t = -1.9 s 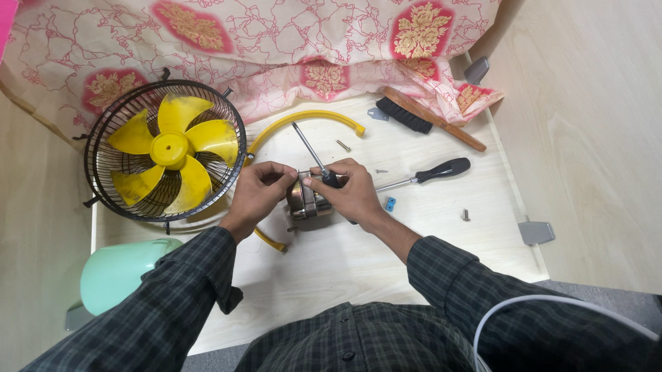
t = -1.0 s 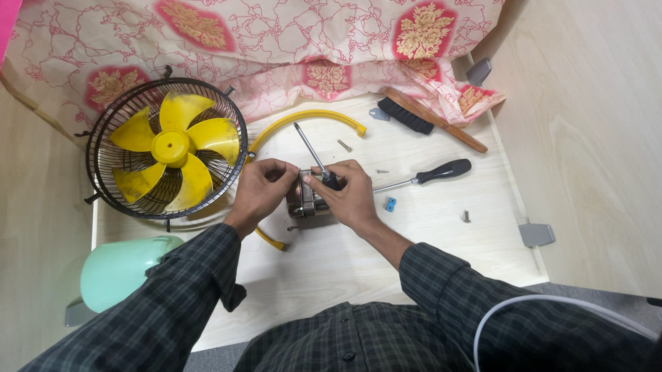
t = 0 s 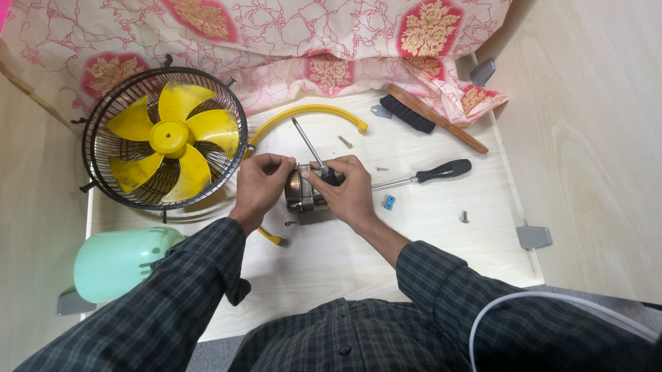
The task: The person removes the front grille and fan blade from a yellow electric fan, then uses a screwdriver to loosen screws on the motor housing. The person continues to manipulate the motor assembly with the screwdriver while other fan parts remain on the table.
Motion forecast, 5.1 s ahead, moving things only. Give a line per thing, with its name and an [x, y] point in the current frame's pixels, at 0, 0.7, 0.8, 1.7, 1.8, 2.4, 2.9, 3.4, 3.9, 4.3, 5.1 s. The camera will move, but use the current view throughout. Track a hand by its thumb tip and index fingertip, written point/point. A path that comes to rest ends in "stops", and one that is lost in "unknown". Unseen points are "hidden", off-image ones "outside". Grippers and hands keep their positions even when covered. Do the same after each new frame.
black-handled Phillips screwdriver: [324, 169] [325, 170] [323, 170] [327, 167] [336, 163] stops

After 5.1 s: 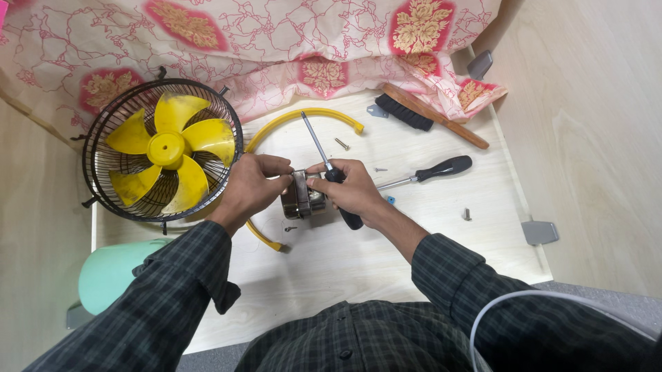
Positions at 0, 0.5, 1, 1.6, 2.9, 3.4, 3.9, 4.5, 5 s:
black-handled Phillips screwdriver: [331, 169] [330, 171] [330, 171] [330, 172] [367, 163] [366, 161] [360, 147] [351, 153] [368, 166]
right hand: [308, 183]/[307, 175] [309, 183]/[308, 177] [308, 183]/[307, 177] [307, 184]/[306, 177] [386, 174]/[357, 163] [382, 173]/[353, 163] [368, 158]/[349, 149] [358, 165]/[337, 153] [369, 176]/[357, 167]

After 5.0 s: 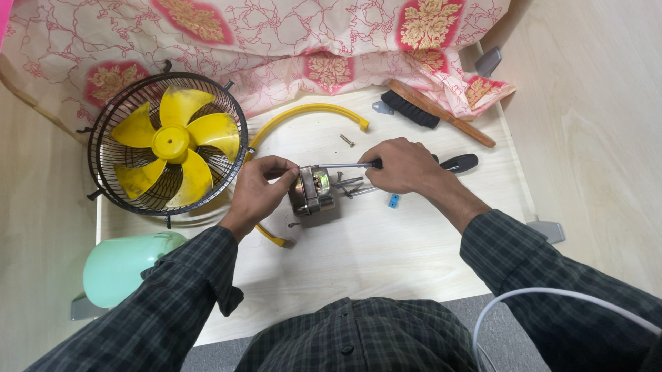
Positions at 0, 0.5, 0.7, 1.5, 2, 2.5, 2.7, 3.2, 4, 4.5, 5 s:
black-handled Phillips screwdriver: [374, 164] [374, 168] [374, 165] [375, 160] [378, 153] [330, 169] [331, 169] [332, 172] [334, 170] [333, 171] [343, 165]
right hand: [376, 175]/[364, 166] [372, 177]/[357, 169] [373, 176]/[358, 167] [387, 163]/[371, 152] [359, 168]/[370, 163] [310, 180]/[317, 171] [309, 182]/[317, 171] [309, 182]/[316, 170] [310, 182]/[317, 171] [309, 183]/[316, 172] [316, 171]/[321, 168]

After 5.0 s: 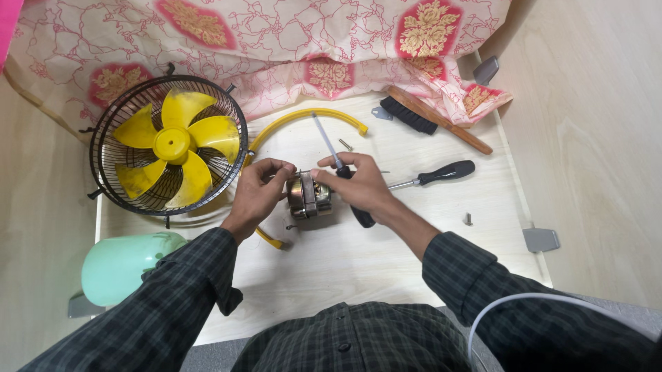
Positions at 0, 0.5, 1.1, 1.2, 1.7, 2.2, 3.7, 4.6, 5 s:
black-handled Phillips screwdriver: [341, 168] [389, 148] [379, 156] [373, 159] [354, 157] [340, 167] [339, 172] [372, 149] [348, 154]
right hand: [315, 175]/[320, 171] [359, 156]/[357, 151] [360, 162]/[344, 149] [354, 165]/[340, 157] [326, 166]/[321, 166] [307, 179]/[313, 179] [308, 182]/[314, 181] [340, 153]/[343, 155] [321, 175]/[318, 168]

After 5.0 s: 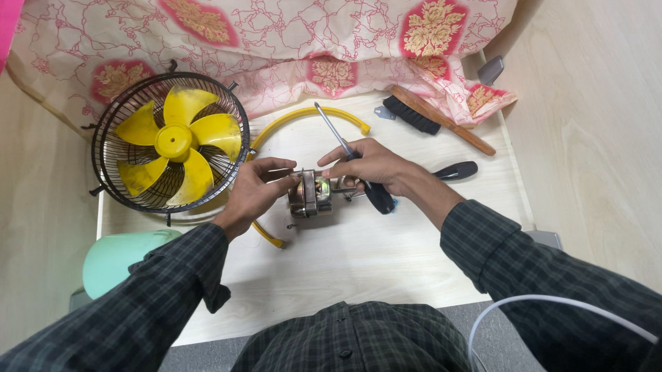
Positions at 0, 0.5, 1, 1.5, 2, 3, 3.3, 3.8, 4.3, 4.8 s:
black-handled Phillips screwdriver: [352, 155] [351, 159] [346, 169] [372, 144] [349, 162] [352, 168] [349, 171] [368, 163] [337, 171] [335, 172]
left hand: [293, 183]/[295, 170] [297, 189]/[298, 172] [302, 197]/[299, 174] [295, 189]/[296, 178] [300, 188]/[297, 175] [307, 187]/[300, 174] [310, 189]/[300, 173] [299, 179]/[302, 177] [299, 178]/[302, 181] [296, 183]/[299, 178]
right hand: [324, 176]/[321, 169] [324, 185]/[317, 170] [321, 193]/[312, 171] [338, 151]/[338, 154] [321, 187]/[326, 173] [320, 188]/[324, 173] [320, 193]/[320, 180] [338, 174]/[342, 173] [312, 183]/[320, 177] [312, 184]/[318, 177]

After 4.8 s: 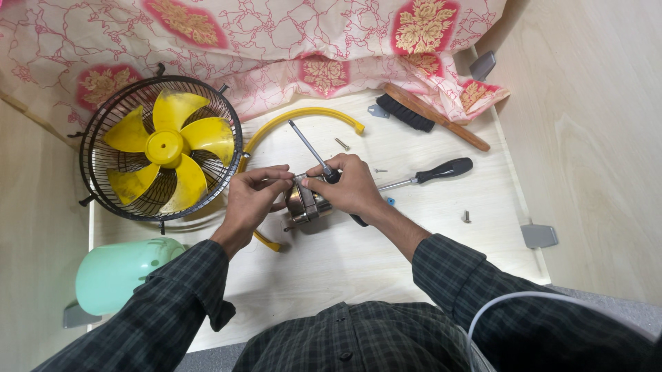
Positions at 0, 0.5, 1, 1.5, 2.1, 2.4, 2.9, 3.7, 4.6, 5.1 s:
black-handled Phillips screwdriver: [328, 172] [338, 162] [358, 152] [370, 163] [367, 165] [368, 164] [379, 159] [337, 158] [326, 173] [328, 173]
right hand: [304, 184]/[310, 177] [310, 170]/[313, 172] [340, 157]/[340, 155] [384, 176]/[352, 168] [381, 178]/[348, 170] [384, 174]/[347, 164] [384, 171]/[372, 165] [318, 175]/[320, 170] [307, 186]/[307, 177] [307, 185]/[308, 176]

